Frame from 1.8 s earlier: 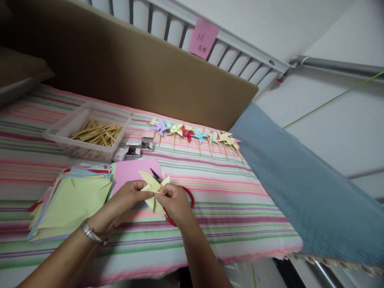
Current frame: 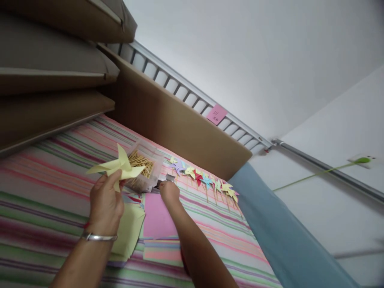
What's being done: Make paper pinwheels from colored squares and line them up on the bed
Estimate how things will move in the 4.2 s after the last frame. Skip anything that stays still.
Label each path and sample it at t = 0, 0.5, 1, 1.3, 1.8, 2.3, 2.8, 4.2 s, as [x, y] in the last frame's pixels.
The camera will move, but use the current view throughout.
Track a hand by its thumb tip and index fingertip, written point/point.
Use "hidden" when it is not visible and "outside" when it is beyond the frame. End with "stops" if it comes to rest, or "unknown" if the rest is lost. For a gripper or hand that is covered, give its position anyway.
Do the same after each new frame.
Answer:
pale yellow folded paper pinwheel: [122, 167] [126, 168] [130, 168] [129, 168] [130, 168] [138, 173] [147, 176] [167, 192]
small metal thumbtack: hidden hidden hidden hidden [162, 215] [156, 224] hidden hidden
right hand: [159, 186]/[160, 187] [154, 183]/[158, 183] [156, 184]/[157, 183] [157, 183]/[159, 183] [164, 214]/[162, 216] [163, 223]/[159, 219] [164, 223]/[161, 226] [173, 225]/[168, 227]

